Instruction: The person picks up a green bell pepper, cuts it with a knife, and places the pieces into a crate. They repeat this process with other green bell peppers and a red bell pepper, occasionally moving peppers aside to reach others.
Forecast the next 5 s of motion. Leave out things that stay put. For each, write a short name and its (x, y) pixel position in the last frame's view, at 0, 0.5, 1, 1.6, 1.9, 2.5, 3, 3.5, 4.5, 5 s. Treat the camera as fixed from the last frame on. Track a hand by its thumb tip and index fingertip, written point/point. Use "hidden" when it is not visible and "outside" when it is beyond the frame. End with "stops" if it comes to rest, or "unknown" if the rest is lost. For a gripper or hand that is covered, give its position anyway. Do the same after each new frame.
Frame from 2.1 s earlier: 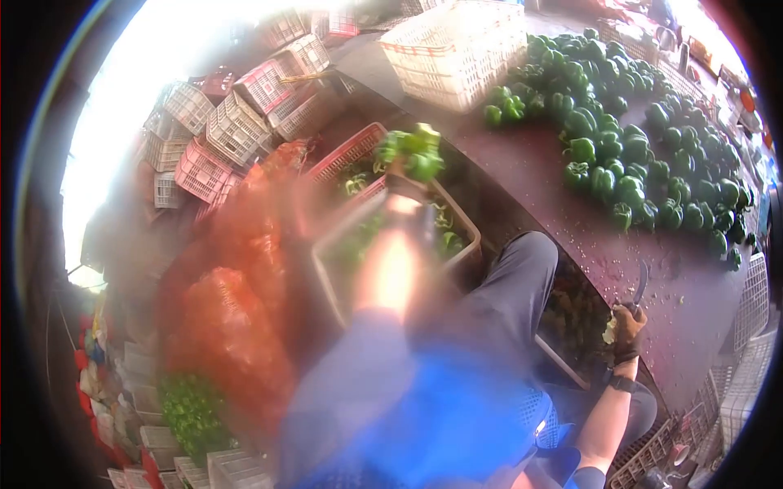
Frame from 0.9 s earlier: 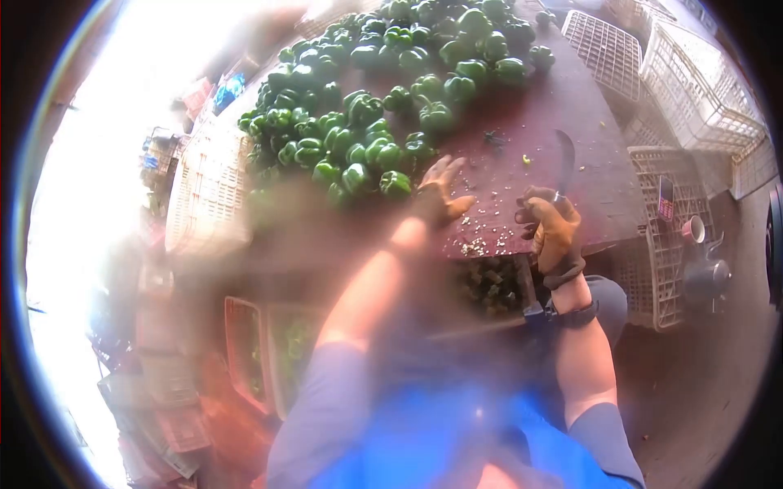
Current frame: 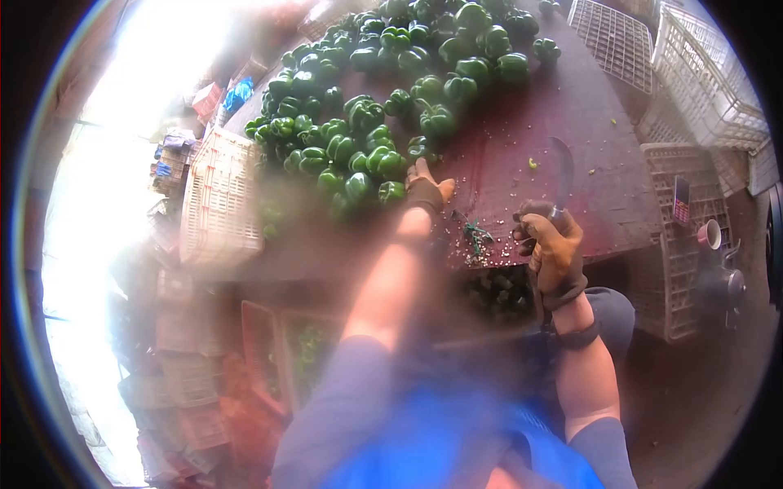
curved knife: (563, 181) (563, 183) (563, 183) (535, 188) (521, 193) (494, 202) (475, 209) (479, 200) (464, 240) (465, 218)
green bell pepper half: (421, 148) (421, 148) (418, 141) (424, 213) (370, 247) hidden hidden hidden hidden hidden
green bell pepper: (391, 193) (391, 193) (391, 193) (391, 193) (391, 193) (391, 193) (391, 193) (405, 199) (439, 226) (456, 245)
pepper stem scrap: (476, 236) (476, 267) hidden hidden hidden hidden hidden hidden hidden hidden
left hand: (449, 178)/(425, 163) (479, 307)/(485, 280) (442, 154)/(417, 130) (405, 216)/(418, 194) (346, 260)/(354, 234) (319, 358)/(314, 353) (350, 236)/(344, 216) (415, 211)/(399, 182) (448, 228)/(437, 217) (458, 247)/(462, 231)
right hand: (532, 217)/(528, 207) (533, 218)/(529, 210) (532, 217)/(530, 207) (510, 224)/(507, 214) (493, 227)/(493, 219) (481, 229)/(482, 219) (467, 247)/(469, 240) (471, 235)/(472, 226) (467, 256)/(471, 242) (456, 263)/(460, 231)

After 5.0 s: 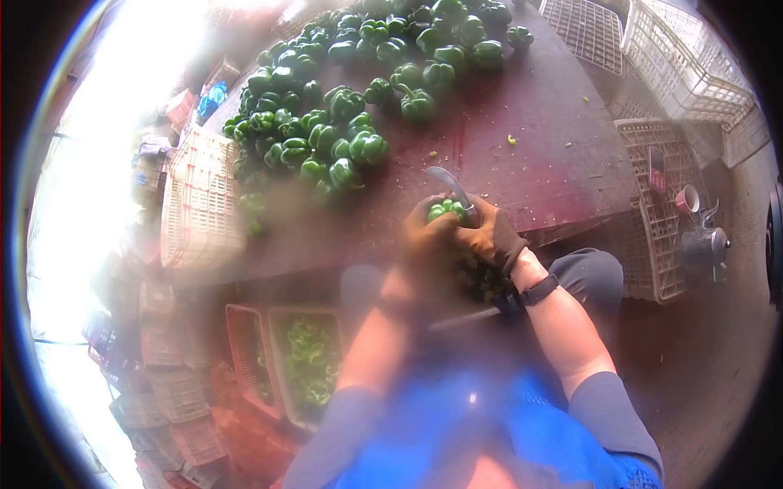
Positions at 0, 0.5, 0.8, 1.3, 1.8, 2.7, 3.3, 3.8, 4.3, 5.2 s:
curved knife: (454, 187) (483, 171) (473, 173) (453, 186) (472, 169) (436, 213) (442, 210) (445, 190) (461, 177) (461, 196)
green bell pepper: (447, 214) (454, 216) (451, 209) (453, 225) (444, 229) hidden hidden hidden hidden hidden
green bell pepper: (368, 149) (368, 149) (368, 149) (368, 149) (368, 149) (368, 149) (368, 149) (377, 146) (432, 185) (444, 178)
left hand: (449, 214)/(451, 200) (441, 226)/(454, 205) (461, 231)/(442, 197) (458, 232)/(458, 208) (438, 222)/(446, 208) (286, 363)/(280, 363) (306, 255)/(294, 246) (387, 150)/(368, 131) (431, 198)/(414, 174) (446, 190)/(428, 172)
right hand: (448, 230)/(449, 201) (465, 218)/(461, 199) (461, 209)/(460, 203) (451, 234)/(450, 205) (460, 213)/(460, 197) (452, 243)/(445, 230) (453, 238)/(454, 229) (456, 219)/(455, 207) (460, 209)/(463, 197) (468, 222)/(474, 189)

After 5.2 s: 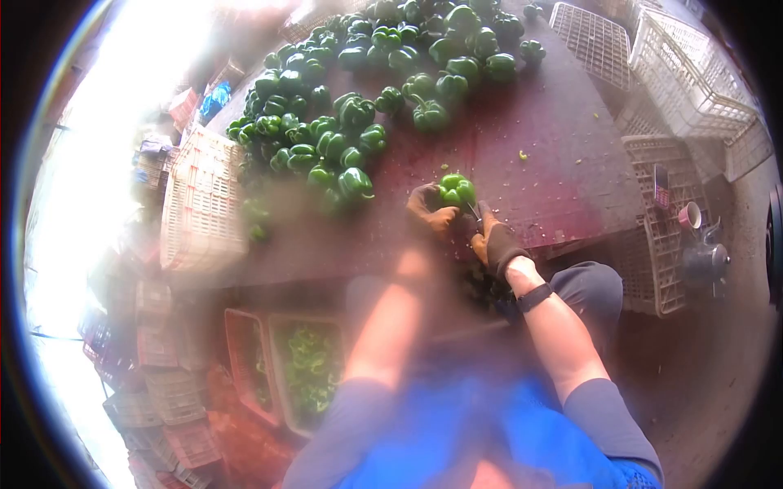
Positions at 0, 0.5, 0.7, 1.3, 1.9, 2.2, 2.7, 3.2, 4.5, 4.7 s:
curved knife: (472, 210) (486, 196) (490, 196) (501, 180) (499, 180) (498, 181) hidden hidden (485, 191) (479, 183)
green bell pepper: (456, 192) (453, 206) (474, 221) (470, 224) (474, 217) (466, 217) (455, 221) (456, 219) (460, 219) (464, 219)
left hand: (460, 205)/(442, 186) (462, 214)/(447, 194) (472, 238)/(463, 207) (461, 237)/(455, 211) (485, 240)/(466, 206) (470, 238)/(453, 205) (440, 233)/(440, 207) (470, 234)/(444, 196) (471, 228)/(450, 201) (477, 227)/(457, 200)
right hand: (479, 237)/(484, 204) (482, 234)/(487, 214) (475, 226)/(476, 210) (479, 224)/(477, 210) (477, 217)/(479, 208) (475, 221)/(476, 213) (478, 214)/(476, 208) (469, 211)/(467, 214) (475, 226)/(471, 226) (476, 225)/(475, 227)

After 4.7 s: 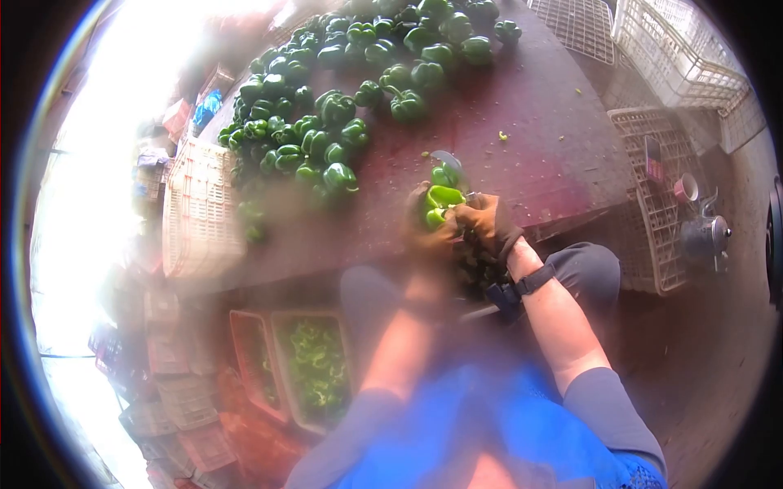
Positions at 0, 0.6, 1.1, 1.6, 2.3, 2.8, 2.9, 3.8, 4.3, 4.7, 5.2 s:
curved knife: (454, 166) hidden hidden hidden (424, 214) (425, 238) (431, 225) (421, 199) (433, 223) (442, 193) (469, 172)
green bell pepper: (443, 204) (419, 190) (456, 180) (412, 211) (242, 373) hidden hidden hidden hidden hidden hidden
green bell pepper: (340, 180) (340, 180) (340, 180) (340, 180) (340, 180) (340, 180) (340, 180) (413, 214) (400, 209) (430, 217) (435, 213)
left hand: (453, 211)/(430, 185) (419, 196)/(407, 174) (462, 188)/(460, 166) (412, 213)/(408, 191) (233, 365)/(238, 360) (294, 234)/(288, 229) (316, 199)/(299, 189) (423, 224)/(393, 200) (402, 209)/(381, 197) (428, 213)/(426, 204) (433, 220)/(434, 207)
right hand: (454, 208)/(454, 211) (469, 196)/(464, 199) (474, 194)/(463, 197) (450, 214)/(442, 212) (442, 241)/(438, 244) (435, 254)/(446, 257) (440, 243)/(449, 245) (433, 215)/(433, 206) (438, 243)/(441, 240) (432, 226)/(437, 215) (451, 215)/(449, 208)

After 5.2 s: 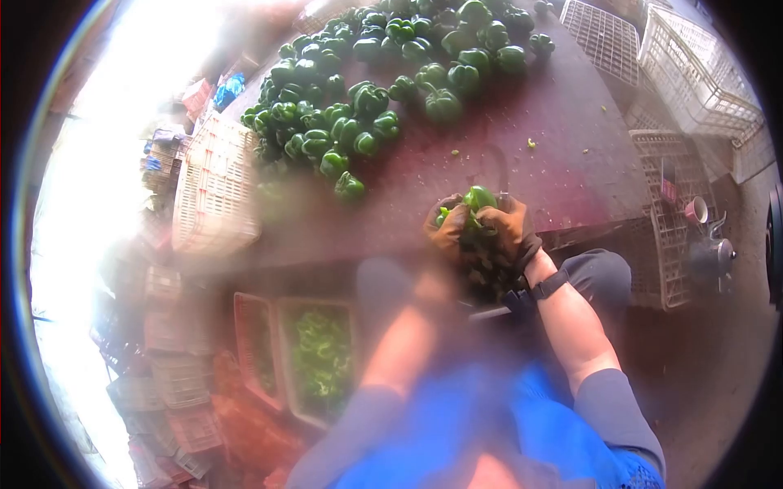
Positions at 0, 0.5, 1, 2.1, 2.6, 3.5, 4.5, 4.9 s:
curved knife: (503, 171) (494, 176) (482, 180) (475, 196) (477, 189) (449, 220) (479, 190) (474, 192)
green bell pepper: (466, 208) (469, 216) (470, 215) (457, 241) (445, 224) hidden hidden hidden
green bell pepper: (349, 187) (349, 187) (349, 187) (349, 187) (349, 187) (349, 187) (458, 198) (460, 211)
left hand: (466, 213)/(467, 201) (461, 224)/(469, 199) (474, 225)/(468, 198) (450, 223)/(471, 210) (450, 220)/(437, 205) (285, 275)/(288, 274) (455, 210)/(449, 180) (475, 224)/(452, 197)
right hand: (483, 210)/(480, 204) (480, 222)/(477, 211) (475, 223)/(478, 211) (474, 237)/(463, 211) (478, 220)/(485, 220) (461, 243)/(468, 241) (480, 200)/(470, 204) (480, 212)/(477, 214)

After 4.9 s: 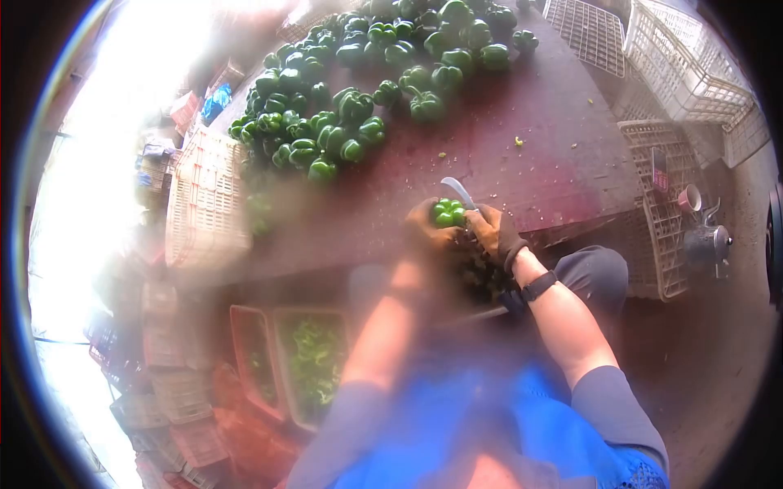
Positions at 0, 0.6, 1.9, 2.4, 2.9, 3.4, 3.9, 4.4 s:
curved knife: (462, 194) (462, 212) (488, 176) (487, 177) (479, 183) (464, 197) (459, 196) (448, 220)
green bell pepper: (449, 214) (423, 205) (462, 210) (465, 220) (467, 234) (462, 254) (461, 249) (442, 267)
left hand: (464, 227)/(440, 200) (436, 207)/(425, 201) (472, 220)/(448, 200) (466, 234)/(455, 192) (461, 234)/(463, 209) (457, 252)/(460, 227) (464, 242)/(454, 217) (443, 258)/(449, 243)
right hand: (469, 214)/(467, 216) (469, 229)/(469, 228) (471, 215)/(469, 199) (475, 212)/(471, 209) (472, 225)/(465, 219) (477, 249)/(471, 246) (467, 236)/(460, 233) (459, 260)/(452, 261)

